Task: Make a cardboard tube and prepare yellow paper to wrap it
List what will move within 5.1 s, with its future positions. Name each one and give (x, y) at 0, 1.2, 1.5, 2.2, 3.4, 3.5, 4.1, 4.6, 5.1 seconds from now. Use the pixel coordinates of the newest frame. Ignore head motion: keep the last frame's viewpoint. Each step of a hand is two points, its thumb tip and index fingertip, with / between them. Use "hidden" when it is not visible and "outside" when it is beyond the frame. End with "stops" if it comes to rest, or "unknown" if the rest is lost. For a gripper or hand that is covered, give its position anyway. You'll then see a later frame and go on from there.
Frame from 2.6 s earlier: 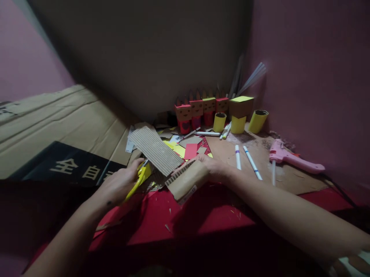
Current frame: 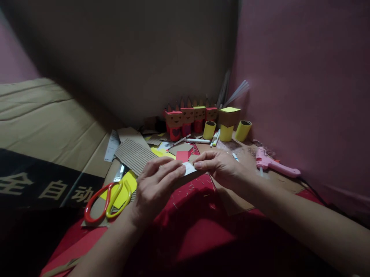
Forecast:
brown cardboard piece with white label: (188, 172) (189, 162) (188, 163) (191, 164) (190, 164) (190, 164) (193, 163) stops
left hand: (176, 177)/(186, 168) (189, 173)/(189, 179) (186, 166)/(189, 165) (185, 163)/(191, 166) (178, 166)/(184, 165) (177, 167)/(184, 165) (192, 171)/(189, 166) (190, 170)/(188, 170) (191, 170)/(190, 170)
right hand: (195, 167)/(196, 164) (200, 164)/(198, 153) (199, 168)/(196, 155) (199, 165)/(195, 156) (200, 166)/(195, 150) (199, 167)/(195, 148) (203, 151)/(199, 155) (206, 150)/(206, 150) (205, 150)/(201, 150)

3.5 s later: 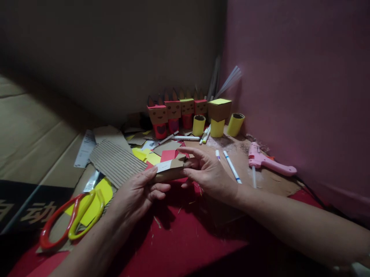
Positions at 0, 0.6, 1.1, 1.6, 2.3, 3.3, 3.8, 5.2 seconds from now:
brown cardboard piece with white label: (171, 169) (173, 169) (173, 168) (176, 169) (172, 178) (172, 180) (166, 171) (172, 166)
left hand: (158, 172)/(166, 170) (171, 179)/(170, 171) (168, 178)/(168, 178) (169, 179)/(170, 177) (167, 178)/(170, 178) (162, 171)/(167, 179) (153, 166)/(160, 173) (169, 173)/(173, 162)
right hand: (180, 174)/(176, 150) (184, 154)/(181, 159) (188, 152)/(189, 153) (188, 152)/(184, 152) (186, 172)/(169, 169) (188, 180)/(164, 180) (178, 167)/(182, 177) (182, 165)/(181, 164)

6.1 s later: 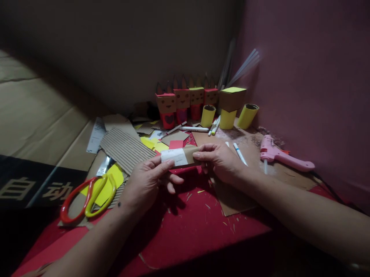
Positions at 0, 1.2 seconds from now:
brown cardboard piece with white label: (182, 157) (178, 167)
right hand: (193, 154)/(197, 157) (188, 170)/(183, 155)

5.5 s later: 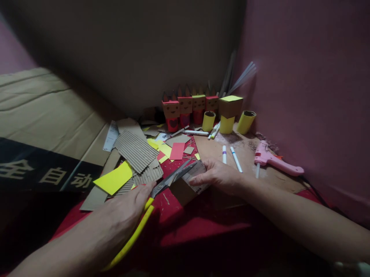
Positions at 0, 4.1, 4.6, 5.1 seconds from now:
brown cardboard piece with white label: (188, 182) (190, 183) (191, 180) (201, 180)
right hand: (190, 186)/(183, 178) (203, 183)/(194, 174) (213, 172)/(215, 177) (233, 157)/(228, 164)

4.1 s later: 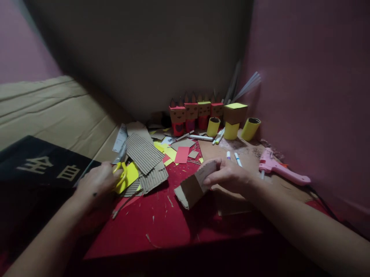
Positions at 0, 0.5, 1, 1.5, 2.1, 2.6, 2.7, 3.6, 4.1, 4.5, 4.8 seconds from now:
brown cardboard piece with white label: (195, 185) (197, 182) (206, 183) (201, 158) (196, 170) (194, 172) (195, 172) (195, 172) (194, 172) (188, 157) (191, 158)
left hand: (125, 170)/(118, 176) (173, 172)/(182, 150) (184, 170)/(184, 167) (180, 170)/(177, 171) (190, 169)/(192, 167) (190, 169)/(188, 164) (189, 170)/(187, 163) (189, 167)/(185, 155) (189, 170)/(189, 158) (184, 159)/(181, 149) (186, 160)/(184, 152)
right hand: (208, 186)/(199, 177) (218, 176)/(220, 180) (237, 162)/(232, 169) (207, 157)/(197, 139) (194, 175)/(184, 160) (199, 175)/(183, 159) (200, 175)/(184, 159) (196, 174)/(184, 163) (197, 176)/(185, 164) (205, 157)/(206, 162) (195, 166)/(192, 162)

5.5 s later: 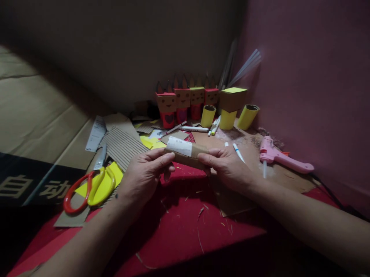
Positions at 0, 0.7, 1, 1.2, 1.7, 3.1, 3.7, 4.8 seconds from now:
pink hot glue gun: (280, 158) (280, 158) (280, 158) (280, 158) (280, 158) (280, 158) (280, 158) (294, 151)
left hand: (177, 155)/(179, 151) (177, 153)/(177, 147) (177, 154)/(179, 149) (176, 155)/(178, 152) (177, 156)/(179, 163) (172, 152)/(183, 153) (176, 153)/(183, 158) (176, 156)/(181, 154)
right hand: (198, 156)/(200, 166) (200, 153)/(208, 171) (193, 163)/(190, 165) (194, 163)/(192, 167) (195, 163)/(187, 154) (201, 152)/(209, 160) (200, 146)/(208, 158) (279, 171)/(262, 142)

